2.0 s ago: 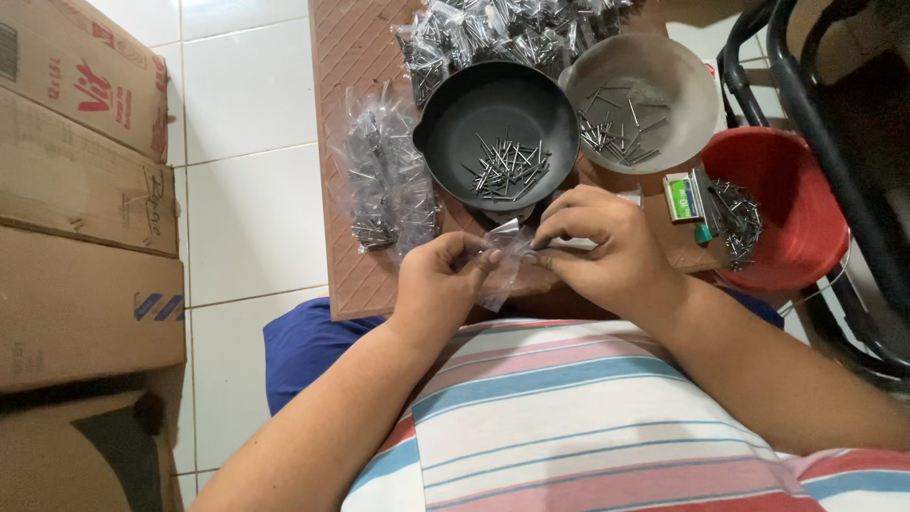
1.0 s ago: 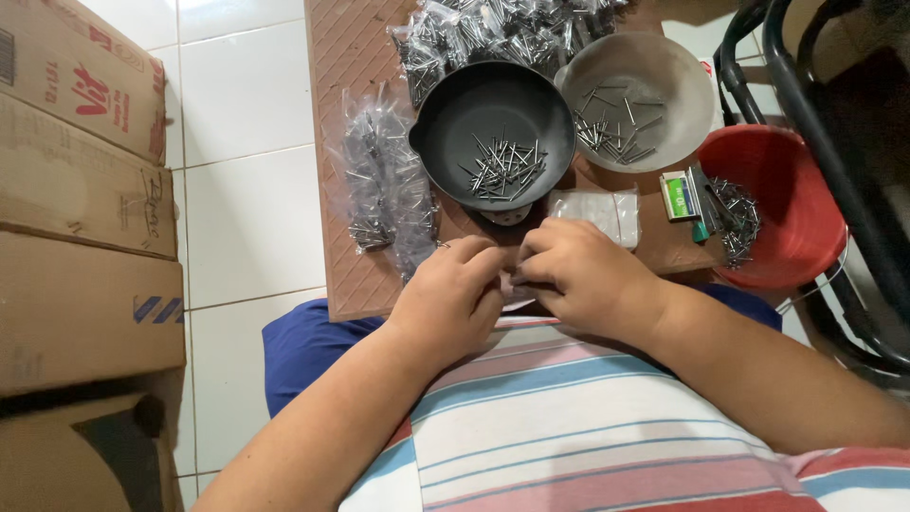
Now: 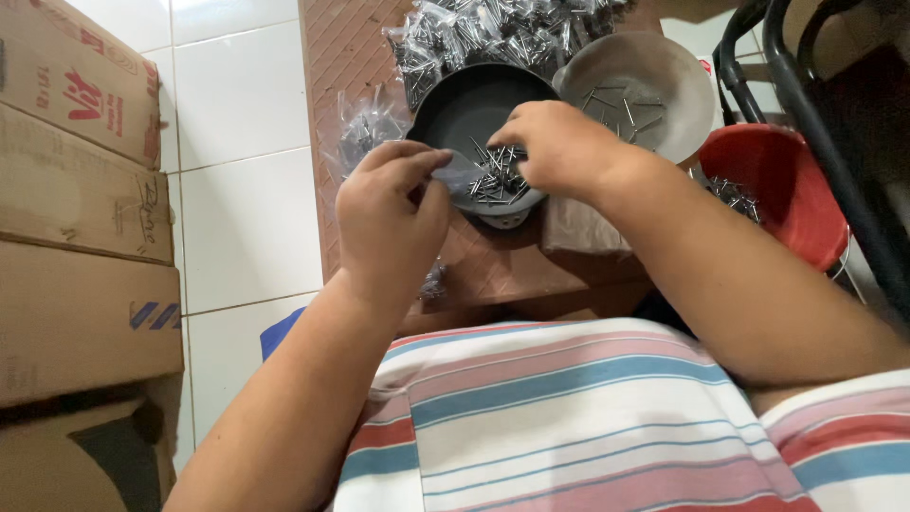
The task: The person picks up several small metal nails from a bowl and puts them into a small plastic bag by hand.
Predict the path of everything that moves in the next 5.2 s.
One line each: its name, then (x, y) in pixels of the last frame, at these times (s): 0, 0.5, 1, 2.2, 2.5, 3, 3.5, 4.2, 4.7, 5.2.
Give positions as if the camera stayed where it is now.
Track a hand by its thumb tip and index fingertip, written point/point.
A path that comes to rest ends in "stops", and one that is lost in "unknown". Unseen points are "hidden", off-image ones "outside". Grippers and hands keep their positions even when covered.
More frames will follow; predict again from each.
small clear plastic bag: (456, 174) (467, 165) (479, 172) (481, 176) (483, 179) (488, 184) (486, 182) (469, 167) stops
bunch of small metal nails: (498, 174) (488, 173) (505, 167) (480, 164) (482, 167) (486, 169) (482, 154) hidden hidden hidden
pinch of small metal nails: hidden hidden hidden hidden hidden hidden hidden (493, 189) (500, 182) (516, 170)
left hand: (427, 183)/(450, 158) (447, 151)/(457, 137) (460, 172)/(469, 158) (469, 173)/(475, 154) (466, 170)/(475, 155) (469, 170)/(484, 151) (472, 173)/(478, 153) (442, 167)/(451, 136) stops
right hand: (518, 162)/(496, 146) (498, 183)/(493, 167) (513, 161)/(505, 146) (502, 165)/(486, 173) (503, 165)/(493, 173) (508, 162)/(498, 168) (480, 148)/(470, 153) (507, 195)/(498, 174) (509, 184)/(507, 165) (519, 165)/(512, 157)

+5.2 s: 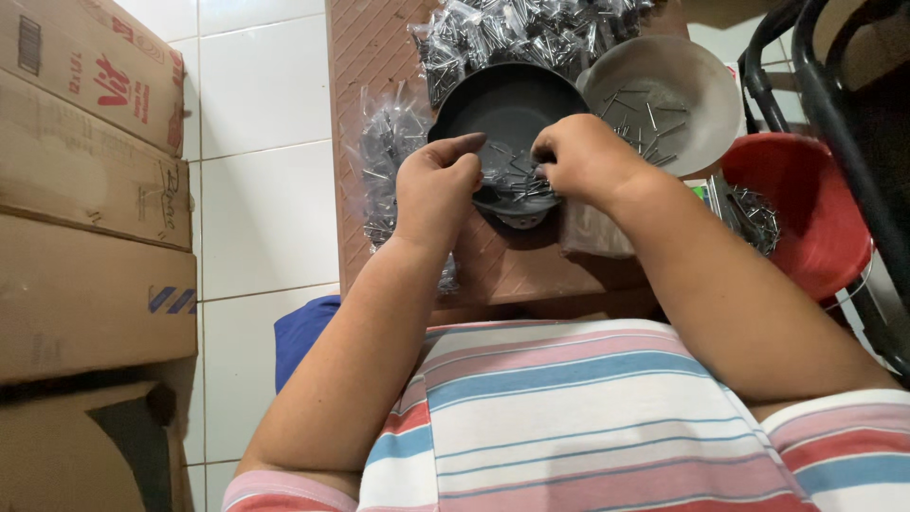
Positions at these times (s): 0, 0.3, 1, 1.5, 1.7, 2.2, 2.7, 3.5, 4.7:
pinch of small metal nails: (537, 171) (515, 138) (496, 147) hidden hidden hidden hidden hidden hidden
pinch of small metal nails: hidden hidden hidden (524, 179) (524, 179) (519, 181) (541, 125) (492, 134) hidden
left hand: (468, 169)/(477, 137) (477, 170)/(497, 140) (489, 171)/(507, 168) (478, 166)/(487, 134) (464, 162)/(472, 122) (465, 168)/(475, 127) (473, 166)/(489, 130) (475, 168)/(498, 133) (463, 170)/(470, 129)
right hand: (541, 166)/(534, 158) (521, 121)/(526, 111) (504, 153)/(491, 144) (519, 115)/(508, 105) (517, 204)/(515, 151) (532, 178)/(528, 174) (526, 122)/(528, 120) (491, 137)/(487, 126) (528, 186)/(538, 174)

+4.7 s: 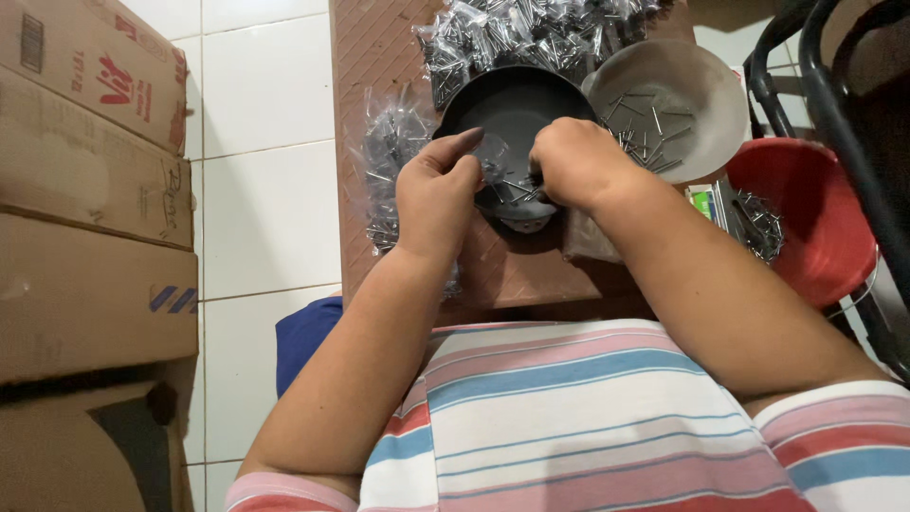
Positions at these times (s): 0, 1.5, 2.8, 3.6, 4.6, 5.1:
pinch of small metal nails: (530, 185) (548, 173) (517, 111) hidden hidden hidden
few small metal nails: hidden hidden (544, 171) (544, 171) (519, 163) (487, 141)
left hand: (469, 173)/(476, 131) (483, 175)/(491, 135) (478, 172)/(495, 136) (474, 170)/(482, 126) (473, 172)/(479, 129) (480, 163)/(497, 131)
right hand: (534, 189)/(544, 177) (557, 166)/(576, 159) (512, 126)/(514, 114) (550, 185)/(558, 161) (527, 169)/(534, 161) (492, 148)/(487, 140)

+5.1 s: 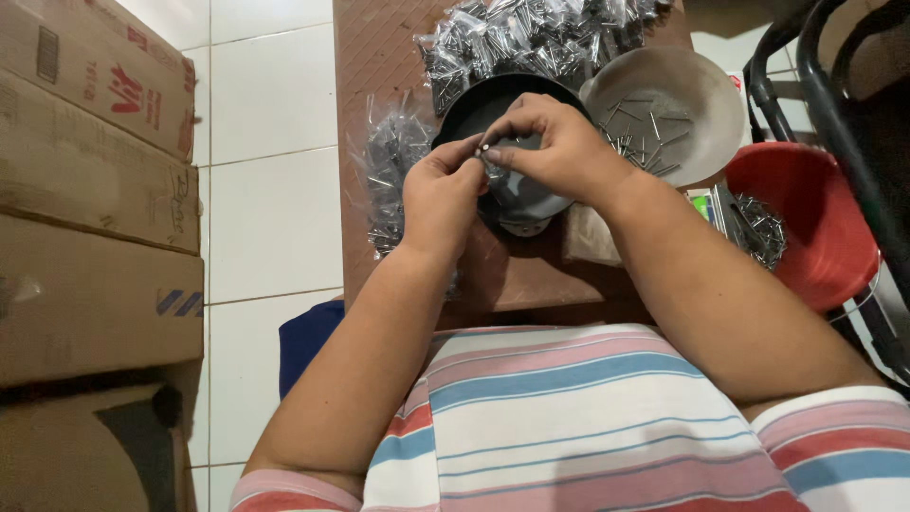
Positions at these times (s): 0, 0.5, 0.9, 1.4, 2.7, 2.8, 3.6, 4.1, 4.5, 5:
few small metal nails: hidden hidden hidden hidden hidden (527, 179) (527, 179) (516, 165) (527, 169) (490, 128)
left hand: (477, 170)/(494, 138) (463, 172)/(477, 133) (467, 177)/(473, 130) (466, 177)/(473, 132) (463, 179)/(470, 136) (464, 177)/(470, 134) (467, 174)/(472, 131) (467, 177)/(469, 134) (471, 179)/(473, 136) (468, 172)/(488, 133)
right hand: (489, 155)/(484, 147) (561, 163)/(559, 161) (525, 127)/(529, 133) (508, 144)/(512, 152) (530, 159)/(528, 165) (526, 146)/(524, 145) (514, 151)/(512, 139) (527, 151)/(524, 156) (547, 161)/(548, 167) (493, 137)/(490, 124)

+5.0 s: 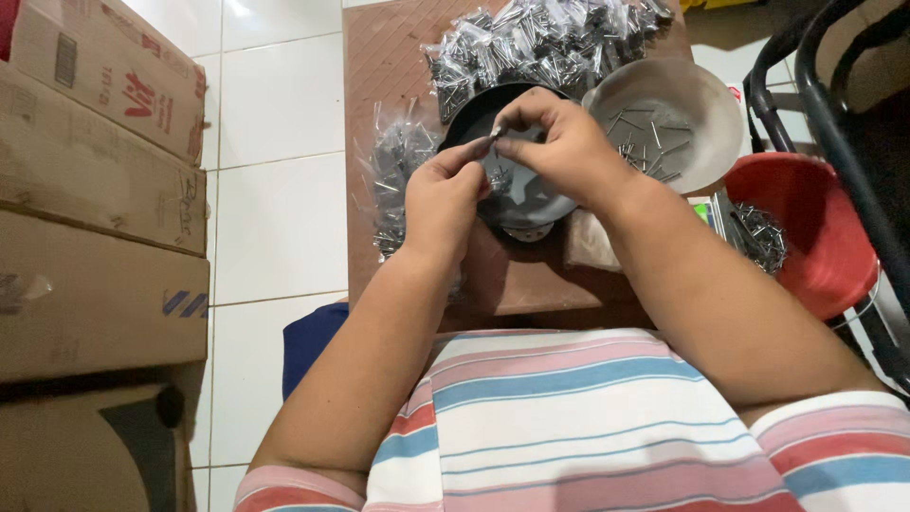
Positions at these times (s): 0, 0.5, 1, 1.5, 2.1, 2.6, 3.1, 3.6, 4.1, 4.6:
small clear plastic bag: (499, 174) (508, 185) (512, 210) (513, 214) (502, 233) (385, 255) (389, 256) stops
handful of loose metal nails: (644, 154) (644, 154) (644, 154) (644, 154) (644, 154) (644, 154) (644, 154) (644, 154) (633, 134) (650, 159)
left hand: (474, 177)/(494, 140) (494, 180)/(500, 137) (535, 233)/(521, 188) (536, 241)/(523, 203) (519, 270)/(517, 229) (400, 257)/(395, 247) (396, 266)/(373, 246) (306, 316)/(301, 313) (330, 323)/(322, 311) (332, 324)/(324, 309)
right hand: (499, 144)/(495, 131) (517, 185)/(509, 182) (516, 179)/(545, 197) (514, 202)/(532, 221) (503, 230)/(510, 232) (632, 141)/(646, 120) (699, 146)/(694, 126) (694, 150)/(671, 118) (605, 149)/(611, 117) (646, 178)/(641, 167)

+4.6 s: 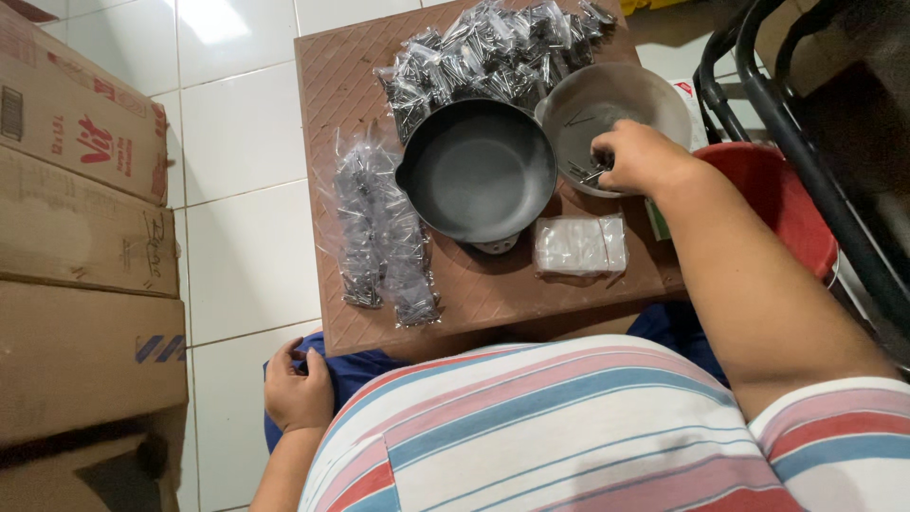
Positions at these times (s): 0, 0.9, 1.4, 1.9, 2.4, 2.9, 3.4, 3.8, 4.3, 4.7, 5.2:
handful of loose metal nails: (600, 164) (579, 117) (486, 192) (492, 197) stops
handful of loose metal nails: hidden (604, 168) (604, 168) (604, 168) (587, 154) (594, 162) (597, 159) (604, 158) (495, 180) (496, 198) (496, 198)
right hand: (606, 179)/(600, 169) (595, 118)/(585, 109) (491, 185)/(481, 174) (591, 121)/(568, 106) (583, 175)/(586, 137) (594, 170)/(596, 160) (605, 164)/(607, 157) (603, 165)/(611, 157) (499, 169)/(490, 169) (541, 121)/(537, 112) (577, 157)/(584, 138)

